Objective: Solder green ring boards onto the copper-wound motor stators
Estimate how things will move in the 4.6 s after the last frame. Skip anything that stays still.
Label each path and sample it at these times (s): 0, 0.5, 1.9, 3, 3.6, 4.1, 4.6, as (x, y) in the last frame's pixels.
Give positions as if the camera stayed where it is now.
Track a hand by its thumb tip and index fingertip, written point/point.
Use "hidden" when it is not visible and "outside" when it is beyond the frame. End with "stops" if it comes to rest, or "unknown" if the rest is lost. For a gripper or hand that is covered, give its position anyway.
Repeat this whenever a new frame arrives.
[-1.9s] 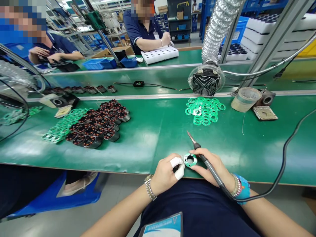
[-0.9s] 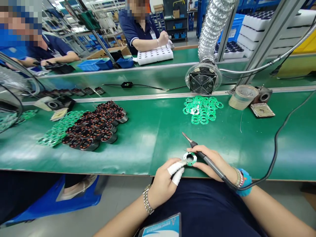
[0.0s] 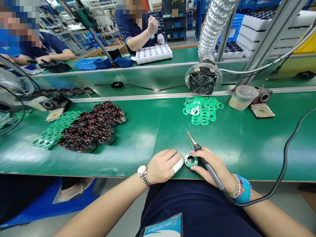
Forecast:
soldering iron: (208, 167) (209, 167) (209, 167) (208, 169) (209, 168) (208, 169) (216, 164)
left hand: (179, 162)/(184, 160) (180, 162)/(183, 162) (188, 157)/(186, 150) (183, 162)/(185, 163) (185, 161)/(185, 162) (185, 160)/(186, 162) (188, 170)/(187, 149)
right hand: (194, 167)/(192, 156) (194, 167)/(193, 155) (194, 166)/(192, 156) (194, 169)/(192, 158) (195, 169)/(192, 158) (194, 168)/(192, 160) (200, 164)/(200, 152)

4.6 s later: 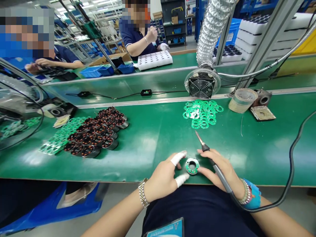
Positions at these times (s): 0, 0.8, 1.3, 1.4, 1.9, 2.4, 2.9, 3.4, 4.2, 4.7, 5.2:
soldering iron: (216, 169) (253, 116) (221, 126) (213, 127) (215, 113) (213, 117) (269, 146) (256, 147) (258, 148) (251, 153) (243, 157)
motor stator with green ring board: (192, 167) (168, 86) (107, 95) stops
pile of green ring boards: (202, 114) (202, 114) (202, 114) (204, 113) (203, 117) (200, 121) (198, 118) stops
left hand: (188, 175)/(188, 154) (173, 93)/(168, 92) (184, 108)/(181, 97) (195, 118)/(193, 106) (205, 110)/(201, 102) (199, 116)/(196, 106) (157, 166)/(160, 154) unknown
right hand: (200, 169)/(200, 157) (242, 111)/(241, 109) (212, 126)/(213, 118) (206, 126)/(206, 118) (211, 110)/(214, 102) (207, 114)/(210, 107) (259, 137)/(258, 132) (249, 141)/(243, 138) (249, 152)/(245, 145) unknown

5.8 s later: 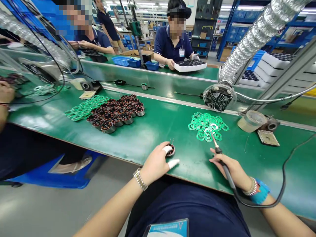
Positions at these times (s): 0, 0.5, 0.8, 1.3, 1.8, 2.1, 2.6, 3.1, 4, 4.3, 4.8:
soldering iron: (225, 167) (225, 141) (220, 158) (214, 170) (222, 171) (230, 168) (229, 168) (230, 168) (218, 170) (228, 163) (221, 162)
copper-wound motor stator: (170, 150) (179, 158) (180, 158) (185, 164) (185, 160) (187, 159) (188, 159) (188, 159) (186, 158) (191, 160) (189, 161)
green ring board: hidden (217, 136) (210, 152) (199, 160) (201, 160) (200, 159) (200, 159) (200, 159) (202, 160) (212, 160) (206, 157)
left hand: (176, 161)/(173, 150) (172, 167)/(173, 149) (181, 167)/(183, 150) (188, 172)/(185, 159) (185, 166)/(189, 155) (187, 164)/(190, 153) (188, 164)/(191, 153) (188, 164)/(191, 153) (189, 165)/(189, 152) (195, 169)/(194, 152) (192, 169)/(189, 154)
right hand: (216, 163)/(212, 159) (218, 139)/(217, 132) (212, 155)/(209, 148) (204, 165)/(203, 163) (211, 164)/(207, 161) (218, 165)/(214, 160) (216, 165)/(212, 164) (216, 165)/(212, 163) (211, 166)/(206, 160) (218, 159)/(214, 152) (207, 158)/(207, 149)

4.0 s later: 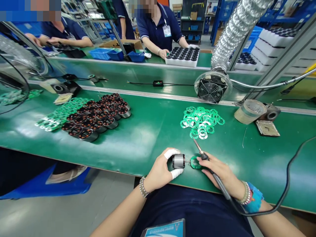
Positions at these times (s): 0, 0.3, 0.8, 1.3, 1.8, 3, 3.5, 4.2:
soldering iron: (214, 173) (224, 166) (216, 166) (214, 159) (193, 164) (206, 162) (207, 161) (201, 171)
copper-wound motor stator: (179, 161) (184, 163) (182, 164) (183, 163) (179, 166) (183, 165) stops
green ring board: (196, 163) (206, 162) (200, 160) (195, 151) (182, 163) stops
left hand: (181, 169)/(181, 155) (188, 174)/(187, 154) (186, 173)/(182, 156) (187, 173)/(182, 156) (184, 170)/(180, 158) (183, 172)/(184, 165) (183, 172)/(183, 165) (171, 167)/(173, 162)
right hand: (207, 169)/(200, 163) (213, 161)/(208, 155) (200, 161)/(200, 151) (191, 158)/(196, 144) (178, 176)/(177, 157) (191, 159)/(191, 149) (193, 157)/(192, 149) (188, 173)/(184, 159)

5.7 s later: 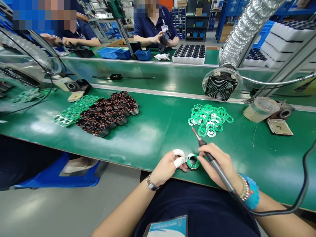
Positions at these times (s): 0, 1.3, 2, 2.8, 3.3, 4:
soldering iron: (215, 165) (227, 168) (213, 170) (214, 173) (236, 181) (235, 179)
left hand: (189, 158)/(186, 161) (189, 159)/(185, 160) (193, 169)/(190, 167) (194, 165)/(190, 165) stops
right hand: (201, 159)/(197, 154) (210, 164)/(203, 159) (199, 167)/(196, 155) (199, 168)/(197, 155) (218, 175)/(210, 171) (216, 173)/(208, 172)

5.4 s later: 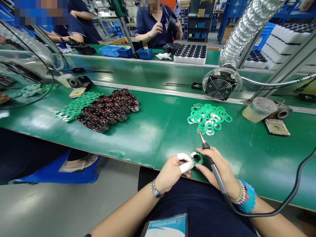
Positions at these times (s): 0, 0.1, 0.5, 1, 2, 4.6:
soldering iron: (214, 169) (215, 169) (210, 171) (237, 180) (259, 168) (209, 158)
right hand: (200, 164)/(198, 154) (201, 163)/(196, 157) (201, 163)/(194, 160) (220, 174)/(211, 171) (239, 159)/(233, 154) (197, 165)/(198, 153)

